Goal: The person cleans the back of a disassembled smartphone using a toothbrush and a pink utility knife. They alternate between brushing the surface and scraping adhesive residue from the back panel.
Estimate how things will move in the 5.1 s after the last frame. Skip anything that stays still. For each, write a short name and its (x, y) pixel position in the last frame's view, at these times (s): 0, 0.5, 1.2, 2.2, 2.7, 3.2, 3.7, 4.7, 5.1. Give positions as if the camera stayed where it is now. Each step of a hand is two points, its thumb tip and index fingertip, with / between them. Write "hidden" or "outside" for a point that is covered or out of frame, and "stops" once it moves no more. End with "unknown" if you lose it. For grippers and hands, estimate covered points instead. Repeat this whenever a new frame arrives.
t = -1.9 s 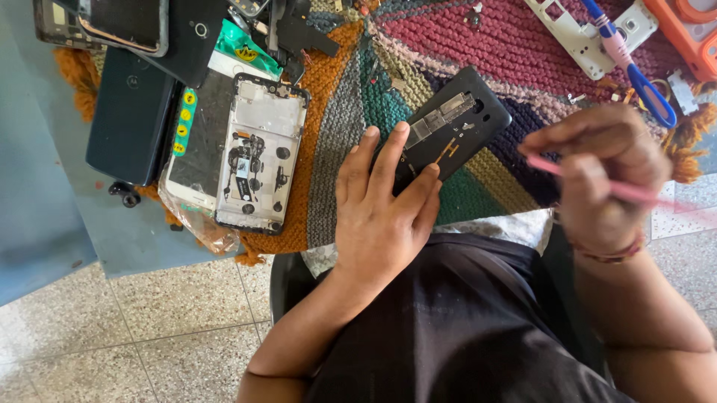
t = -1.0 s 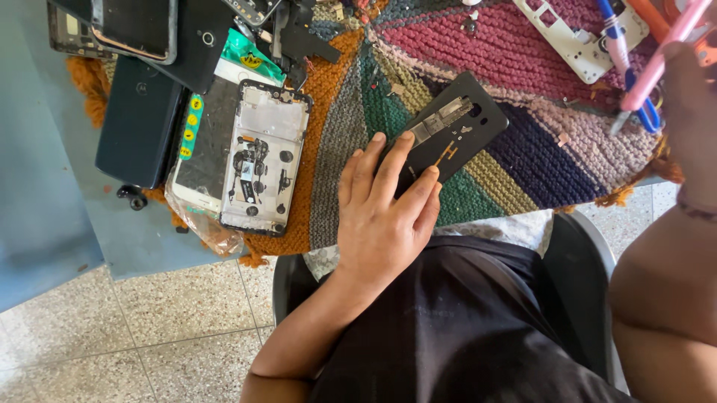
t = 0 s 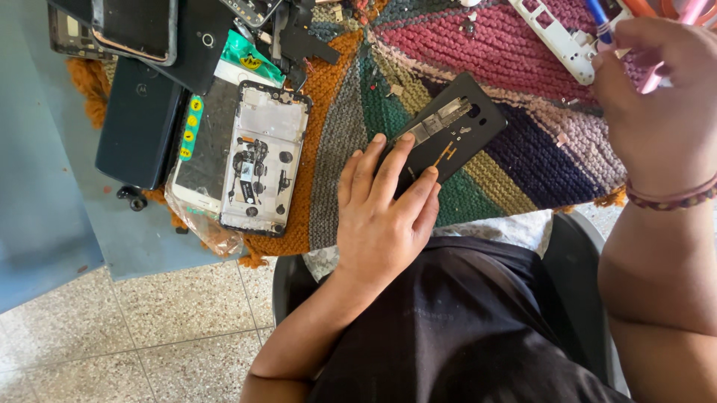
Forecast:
blue and pink toothbrush: (606, 40) (512, 168) (515, 175) (514, 171) (544, 150) (519, 145) (519, 146) (515, 133) (505, 147)
left hand: (434, 191)/(431, 170) (435, 187)/(431, 168) (436, 190)/(432, 172) (436, 187)/(430, 172) (436, 190)/(430, 172) (437, 193)/(432, 171) (442, 196)/(436, 170) (439, 196)/(428, 154) (438, 195)/(426, 153)
right hand: (614, 76)/(625, 55) (523, 181)/(523, 171) (519, 196)/(516, 182) (523, 196)/(522, 181) (550, 160)/(553, 140) (522, 158)/(525, 136) (525, 158)/(527, 134) (521, 160)/(518, 136) (513, 174)/(505, 155)

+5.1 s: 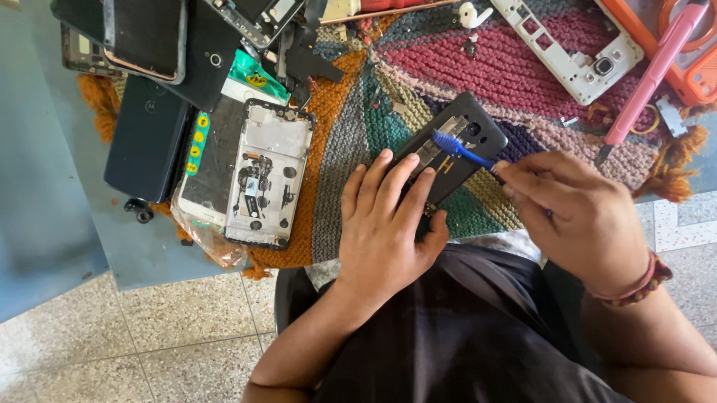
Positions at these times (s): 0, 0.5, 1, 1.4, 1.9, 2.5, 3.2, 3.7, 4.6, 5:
left hand: (438, 210)/(426, 169) (438, 212)/(428, 170) (437, 212)/(428, 174) (438, 212)/(428, 173) (443, 211)/(430, 177) (428, 252)/(396, 193) (408, 244)/(393, 194) (408, 242)/(398, 194) (412, 242)/(408, 183) (413, 244)/(409, 181)
right hand: (512, 190)/(503, 172) (514, 188)/(505, 166) (518, 187)/(507, 162) (517, 185)/(510, 160) (514, 186)/(505, 160) (513, 188)/(503, 161) (511, 186)/(504, 160) (507, 185)/(502, 161) (496, 190)/(490, 165) (498, 192)/(486, 167)

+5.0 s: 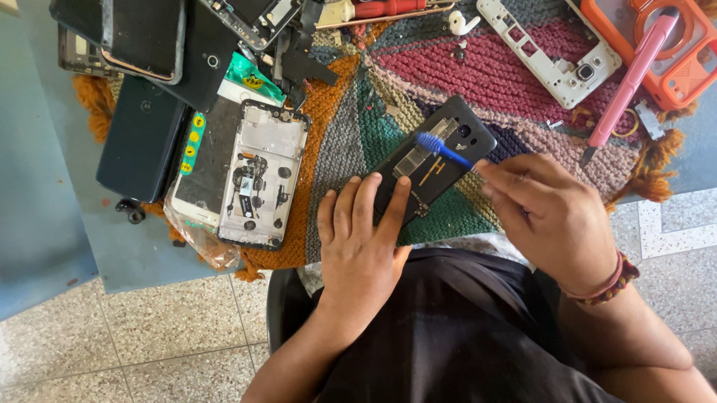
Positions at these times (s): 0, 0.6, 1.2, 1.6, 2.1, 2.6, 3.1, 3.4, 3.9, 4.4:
blue and pink toothbrush: (482, 171) (470, 184) (469, 183) (467, 185) (478, 177) (464, 192) (470, 185) (472, 185) (478, 178) (508, 156)
right hand: (491, 191)/(479, 166) (481, 201)/(466, 182) (479, 200)/(465, 179) (477, 202)/(464, 181) (486, 196)/(476, 174) (477, 210)/(463, 188) (478, 204)/(466, 186) (483, 205)/(467, 184) (489, 196)/(476, 174) (515, 173)/(513, 149)

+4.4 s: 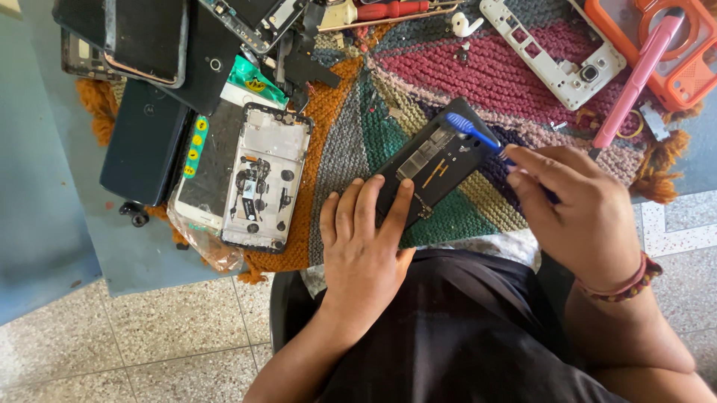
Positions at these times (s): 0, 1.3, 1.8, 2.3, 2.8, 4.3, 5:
pink utility knife: (635, 85) (635, 85) (635, 85) (635, 85) (635, 85) (634, 67) (560, 221)
blue and pink toothbrush: (509, 157) (529, 151) (657, 60) (578, 85) (571, 100) (576, 68) (576, 68)
right hand: (516, 174)/(513, 150) (535, 166)/(534, 142) (655, 82)/(656, 59) (620, 121)/(658, 99) (612, 127)/(632, 110) (629, 87)/(633, 85) (530, 198)/(542, 203)

